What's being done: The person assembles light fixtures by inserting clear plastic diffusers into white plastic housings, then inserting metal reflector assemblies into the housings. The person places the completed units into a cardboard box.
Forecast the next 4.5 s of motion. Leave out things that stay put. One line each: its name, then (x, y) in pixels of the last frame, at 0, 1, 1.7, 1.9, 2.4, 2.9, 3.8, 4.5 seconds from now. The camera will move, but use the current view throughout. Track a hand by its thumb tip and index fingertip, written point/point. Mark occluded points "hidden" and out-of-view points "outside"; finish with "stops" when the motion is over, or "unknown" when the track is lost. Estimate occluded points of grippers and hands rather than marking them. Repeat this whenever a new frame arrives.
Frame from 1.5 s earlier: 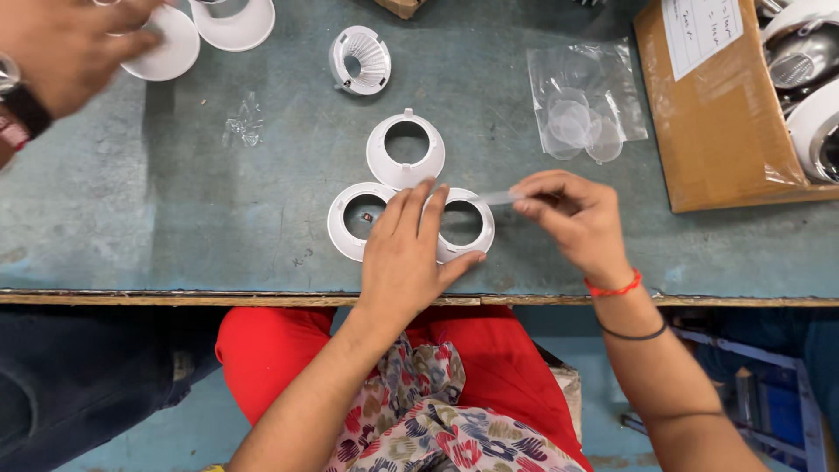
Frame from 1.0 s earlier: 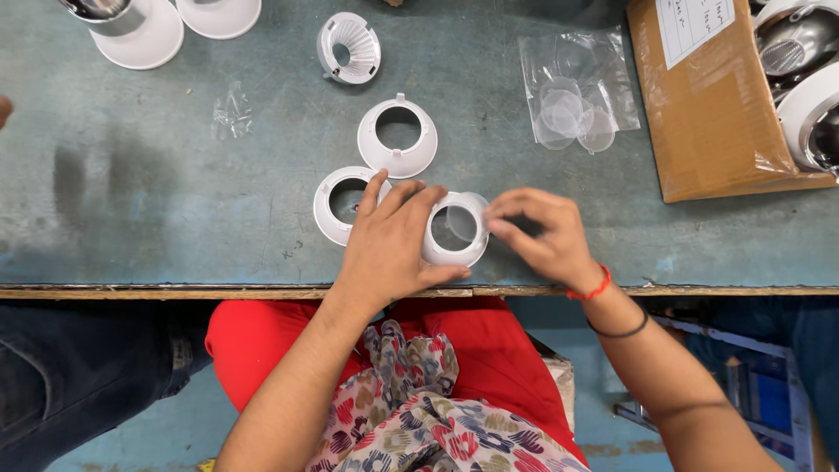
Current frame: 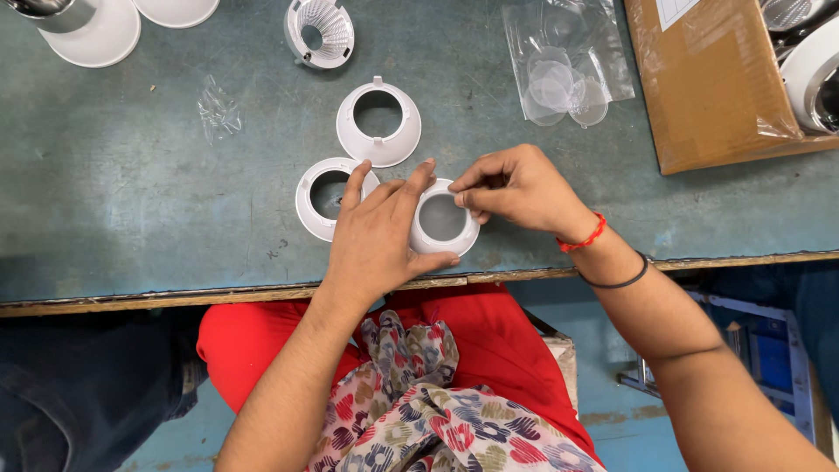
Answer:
white plastic housing: (443, 220) (442, 220) (463, 161) stops
white plastic housing: (332, 198) (332, 198) (365, 198) (382, 211) (386, 209) (383, 206) (397, 214) (399, 218)
clear plastic diffuser disc: (442, 216) (442, 219) (468, 153) stops
clear plastic diffuser disc: hidden hidden hidden hidden (570, 65) (565, 68) (487, 166) (402, 214)
left hand: (452, 264)/(428, 159) (446, 258)/(435, 197) (384, 229)/(354, 200) (396, 242)/(359, 172) (395, 242)/(367, 216) (404, 234)/(367, 215) (392, 227)/(368, 205) (407, 254)/(377, 188)
right hand: (462, 198)/(453, 191) (450, 193)/(457, 189) (556, 83)/(573, 52) (585, 69)/(587, 53) (569, 84)/(586, 53) (552, 104)/(579, 56) (523, 174)/(522, 156) (433, 239)/(424, 232)

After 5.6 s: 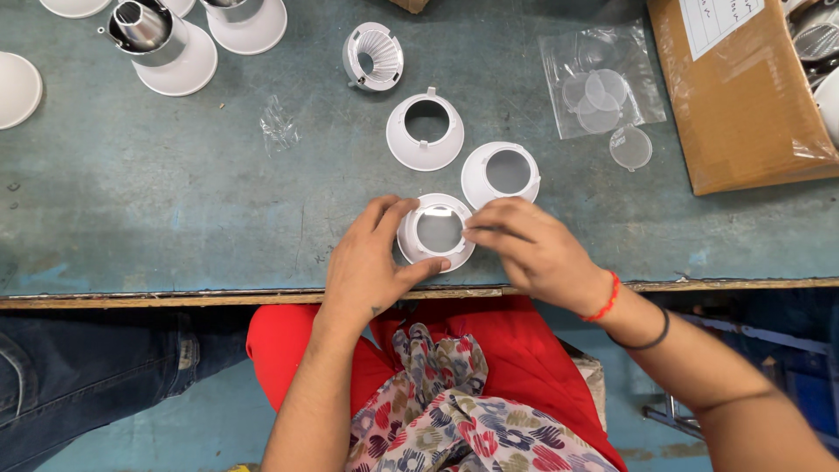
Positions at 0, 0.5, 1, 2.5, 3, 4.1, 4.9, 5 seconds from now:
white plastic housing: (437, 232) (434, 231) (430, 229) (428, 234) (443, 238) (439, 228) (422, 208) (412, 131)
metal reflector assembly: (374, 56) (374, 56) (374, 56) (440, 226) (441, 225) (440, 222) (436, 188) (446, 112)
left hand: (443, 266)/(412, 203) (432, 228)/(420, 200) (361, 58)/(315, 26) (435, 278)/(412, 191) (472, 274)/(432, 182) (459, 253)/(416, 172) (370, 215)/(323, 148) (367, 212)/(321, 148)
right hand: (503, 250)/(467, 237) (483, 259)/(459, 244) (547, 107)/(545, 90) (442, 271)/(429, 201) (503, 184)/(472, 146) (507, 137)/(407, 85) (433, 225)/(411, 170) (433, 145)/(430, 74)

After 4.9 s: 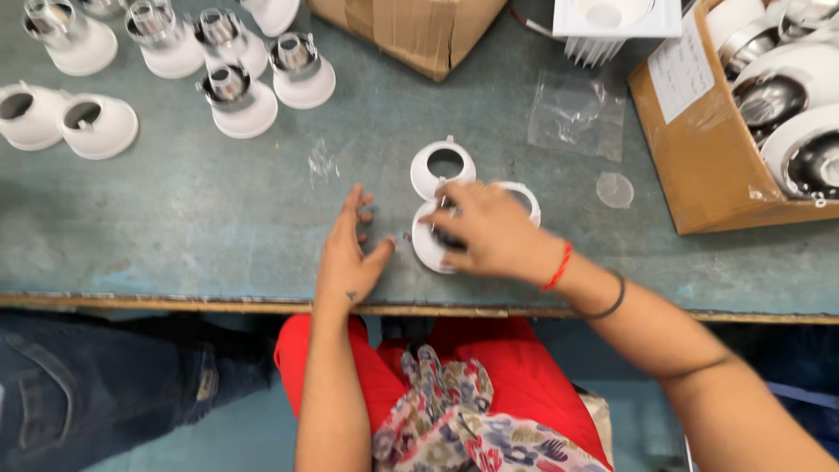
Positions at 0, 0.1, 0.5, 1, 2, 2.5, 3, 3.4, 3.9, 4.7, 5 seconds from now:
white plastic housing: (519, 205) (519, 205) (519, 205) (519, 205) (294, 204) (252, 195) (263, 197) (402, 236) (440, 239) (445, 244) (444, 252)
white plastic housing: (438, 237) (432, 172) hidden hidden hidden hidden hidden hidden hidden hidden hidden
clear plastic diffuser disc: (520, 202) (520, 202) (520, 202) (520, 202) (282, 195) (236, 186) (246, 189) (395, 232) (440, 234) hidden hidden
metal reflector assembly: (450, 223) (461, 159) hidden hidden hidden hidden hidden hidden hidden hidden hidden
metal reflector assembly: hidden hidden outside outside outside outside outside (496, 261) (482, 231) (444, 233) (445, 234)
left hand: (391, 243)/(356, 184) (389, 240)/(354, 184) (392, 238)/(370, 195) (414, 235)/(404, 207) (314, 217)/(282, 184) (289, 212)/(251, 196) (298, 215)/(235, 173) (417, 268)/(385, 197) (453, 275)/(414, 194) (454, 271)/(412, 208) (461, 294)/(422, 199)
right hand: (447, 252)/(431, 204) (450, 184)/(450, 127) unknown

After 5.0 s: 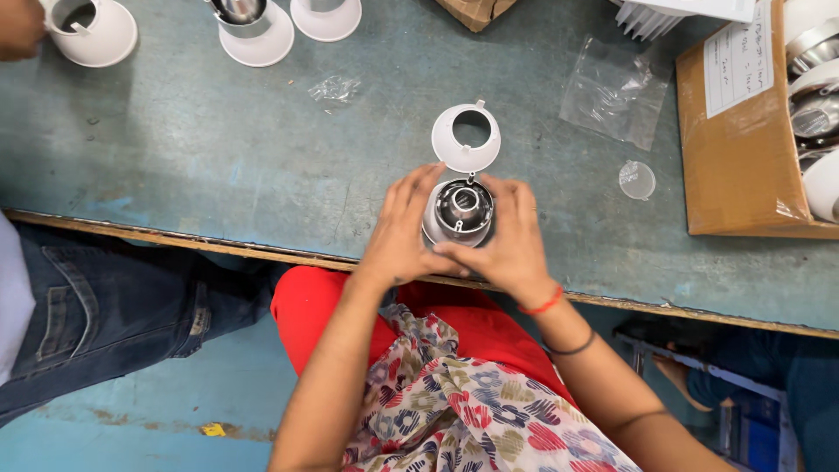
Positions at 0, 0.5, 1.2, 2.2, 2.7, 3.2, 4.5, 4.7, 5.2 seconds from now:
white plastic housing: (454, 219) (461, 215) (449, 208) (477, 60) hidden hidden hidden hidden hidden
white plastic housing: (467, 136) (467, 136) (467, 136) (467, 136) (467, 136) (467, 136) (438, 214) (453, 218) (456, 219)
clear plastic diffuser disc: (637, 180) (637, 180) (637, 180) (637, 180) (637, 180) (637, 180) (581, 182) (491, 195) (456, 215)
metal reflector assembly: (464, 207) (461, 209) (451, 209) (531, 51) hidden hidden hidden hidden hidden
left hand: (464, 263)/(439, 161) (475, 244)/(468, 177) (433, 227)/(409, 137) (392, 196)/(397, 160) (393, 180)/(397, 152) (394, 177)/(399, 151) (452, 248)/(414, 170) (462, 256)/(428, 176) (471, 261)/(432, 173)
right hand: (447, 245)/(488, 176) (580, 161)/(543, 87) (503, 213)/(465, 142) (506, 97)/(526, 26) unknown

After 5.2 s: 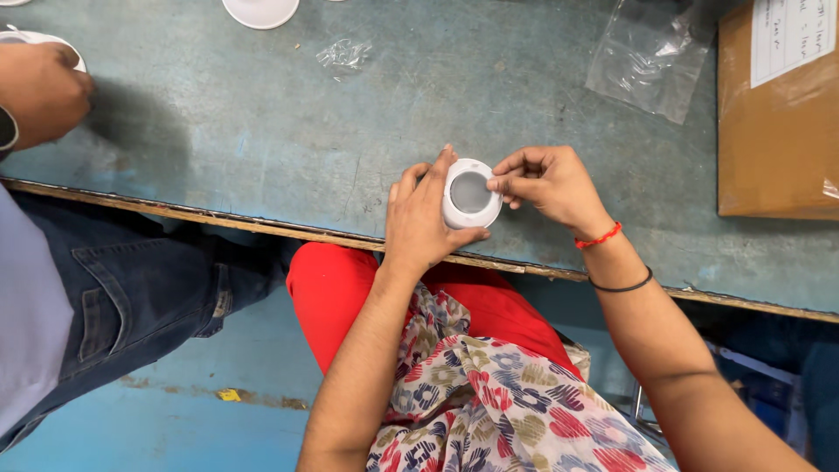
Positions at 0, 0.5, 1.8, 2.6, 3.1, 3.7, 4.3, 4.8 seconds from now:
white plastic housing: (471, 195) (472, 195) (440, 172) (399, 153) (390, 146) stops
clear plastic diffuser disc: (471, 191) (472, 191) (436, 166) (399, 149) (386, 141) stops
left hand: (484, 239)/(447, 147) (485, 241)/(446, 147) (452, 199)/(417, 136) (426, 179)/(371, 127) (509, 389)/(545, 354) outside (162, 141)/(172, 120) outside
right hand: (498, 181)/(497, 175) (494, 183)/(496, 176) (467, 120)/(475, 119) (364, 80)/(380, 77) (416, 78)/(429, 91) (421, 92)/(435, 102) outside outside

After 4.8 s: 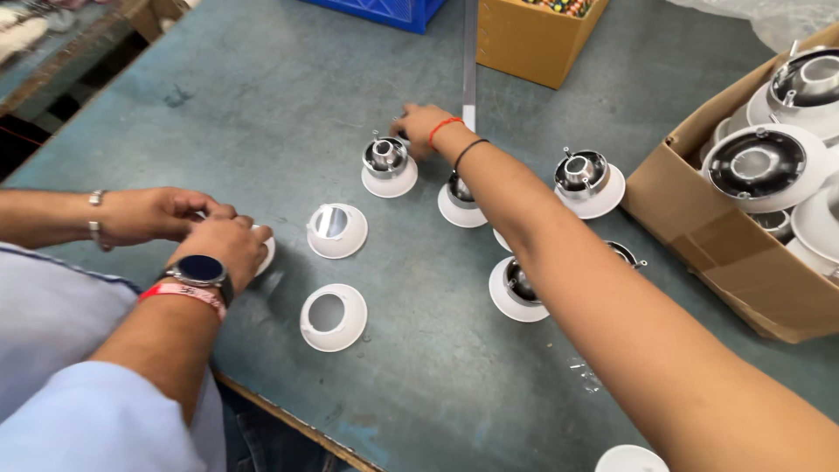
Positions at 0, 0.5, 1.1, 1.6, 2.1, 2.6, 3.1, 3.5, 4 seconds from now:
white plastic housing: (632, 460) (632, 460) (632, 460) outside outside outside outside outside outside
metal reflector assembly: (408, 131) (645, 281) outside outside outside outside outside outside outside
left hand: (250, 262)/(250, 255) outside outside outside outside outside outside outside outside
right hand: (411, 159)/(384, 139) (631, 313)/(612, 249) outside/(747, 443) outside outside outside outside/(705, 449) outside outside

